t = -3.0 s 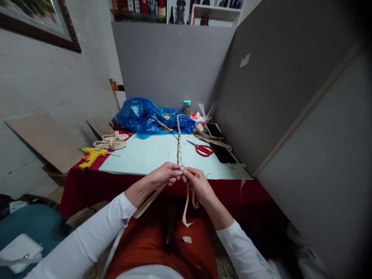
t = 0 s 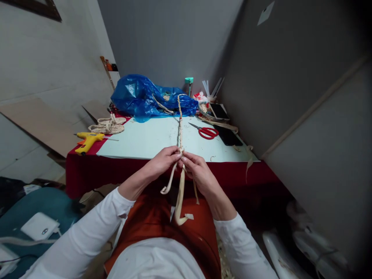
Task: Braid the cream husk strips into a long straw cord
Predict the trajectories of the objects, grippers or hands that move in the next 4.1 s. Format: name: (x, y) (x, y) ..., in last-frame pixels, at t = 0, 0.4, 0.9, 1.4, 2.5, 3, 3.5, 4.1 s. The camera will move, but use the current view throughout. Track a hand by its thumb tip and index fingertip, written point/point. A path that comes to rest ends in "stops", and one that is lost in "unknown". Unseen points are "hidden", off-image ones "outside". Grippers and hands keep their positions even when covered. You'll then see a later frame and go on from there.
cream braided husk cord with loose strip ends: (180, 137) (181, 142) (176, 140) (180, 132) (179, 130) (180, 132) (180, 129) (180, 128)
red-handled scissors: (205, 132) (205, 132) (205, 132) (205, 132) (197, 131) (198, 159) (193, 156) (200, 157)
left hand: (186, 156)/(184, 159) (184, 160)/(183, 162) (179, 158)/(181, 160) (183, 151)/(185, 155) (180, 147)/(182, 152) (181, 148)/(181, 145) (182, 147)/(184, 146) (179, 144)/(181, 142)
right hand: (182, 157)/(177, 159) (189, 163)/(184, 164) (183, 169)/(178, 168) (182, 146)/(182, 152) (200, 134)/(201, 126) (197, 166)/(196, 151) (193, 159)/(192, 147) (194, 160)/(198, 150)

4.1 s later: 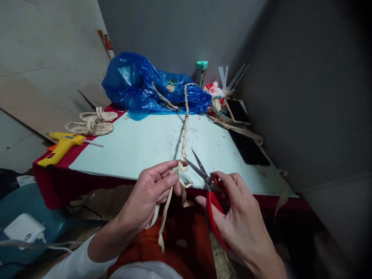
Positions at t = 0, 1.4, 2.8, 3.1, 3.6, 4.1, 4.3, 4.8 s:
cream braided husk cord with loose strip ends: (184, 144) (182, 148) (178, 147) (176, 145) (172, 155) (172, 157) (174, 162) (171, 163)
red-handled scissors: (212, 191) (201, 167) (191, 188) (188, 186) (211, 148) (206, 141) (208, 142) (214, 150)
left hand: (182, 174)/(184, 163) (177, 175)/(179, 174) (176, 179)/(174, 176) (176, 172)/(174, 173) (172, 182)/(177, 181) (168, 194)/(168, 186) (170, 198)/(169, 190) (171, 201)/(168, 188)
right hand: (203, 196)/(210, 178) (187, 164)/(194, 153) (179, 195)/(186, 182) (186, 190)/(185, 184) (215, 155)/(216, 149) (210, 149)/(210, 146) (215, 153)/(212, 148) (174, 198)/(169, 192)

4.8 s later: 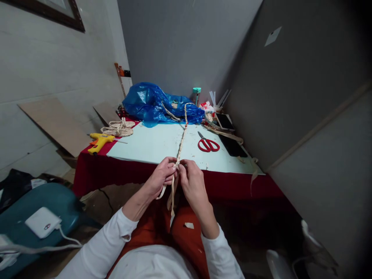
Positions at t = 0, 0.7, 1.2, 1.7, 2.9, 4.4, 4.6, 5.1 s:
cream braided husk cord with loose strip ends: (180, 146) (182, 147) (184, 148) (186, 147) (184, 149) stops
left hand: (180, 167)/(178, 163) (174, 171)/(175, 174) (175, 192)/(180, 192) (184, 171)/(185, 177) (178, 177)/(181, 182) (188, 178)/(188, 178) (187, 177)/(188, 178) (182, 177)/(184, 177)
right hand: (182, 166)/(178, 166) (180, 168)/(177, 175) (184, 170)/(180, 172) (186, 174)/(180, 175) (182, 173)/(176, 177) (191, 178)/(185, 175) (188, 184)/(185, 185) (188, 187)/(183, 180)

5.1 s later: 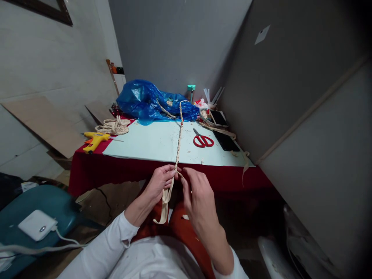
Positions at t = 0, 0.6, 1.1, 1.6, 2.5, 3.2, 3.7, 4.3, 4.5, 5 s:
left hand: (178, 172)/(180, 172) (171, 171)/(170, 175) (179, 178)/(178, 182) (183, 171)/(183, 173) (176, 173)/(179, 172) (176, 172)/(172, 175) (177, 170)/(169, 176) (174, 171)/(168, 177) unknown
right hand: (184, 181)/(179, 175) (178, 170)/(172, 173) (178, 172)/(173, 170) (181, 174)/(175, 179) (175, 191)/(168, 185) (180, 177)/(175, 172) (176, 176)/(173, 178) (175, 173)/(174, 174) (177, 175)/(173, 174) (181, 166)/(181, 165)

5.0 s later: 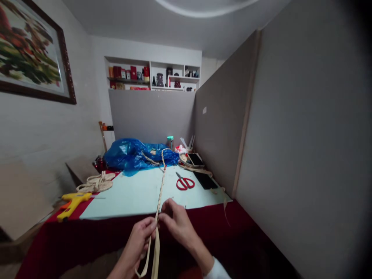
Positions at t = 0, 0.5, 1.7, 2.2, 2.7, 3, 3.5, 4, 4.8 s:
red-handled scissors: (184, 182) (180, 180) (165, 231) (187, 202) (186, 182) stops
left hand: (161, 220)/(158, 229) (160, 212)/(158, 217) (158, 218)/(158, 218) (160, 221)/(161, 227) (160, 221)/(163, 224) (161, 223)/(164, 224) (157, 229)/(158, 231) (153, 236)/(156, 243) (167, 223)/(166, 230)
right hand: (164, 213)/(164, 212) (183, 181)/(184, 181) (162, 239)/(165, 223) (187, 207)/(187, 199) (177, 188)/(174, 187) (181, 206)/(181, 223) (158, 223)/(152, 229) (160, 224)/(154, 234) (165, 228)/(159, 232)

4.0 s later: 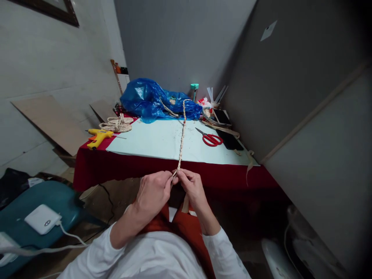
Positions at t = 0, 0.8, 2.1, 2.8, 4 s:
left hand: (172, 178)/(174, 184) (186, 171)/(184, 176) (182, 175)/(183, 177) (171, 178)/(175, 186) (182, 176)/(185, 176)
right hand: (179, 170)/(172, 176) (184, 175)/(177, 176) (180, 171)/(172, 171) (177, 174)/(171, 176) (181, 183)/(174, 183)

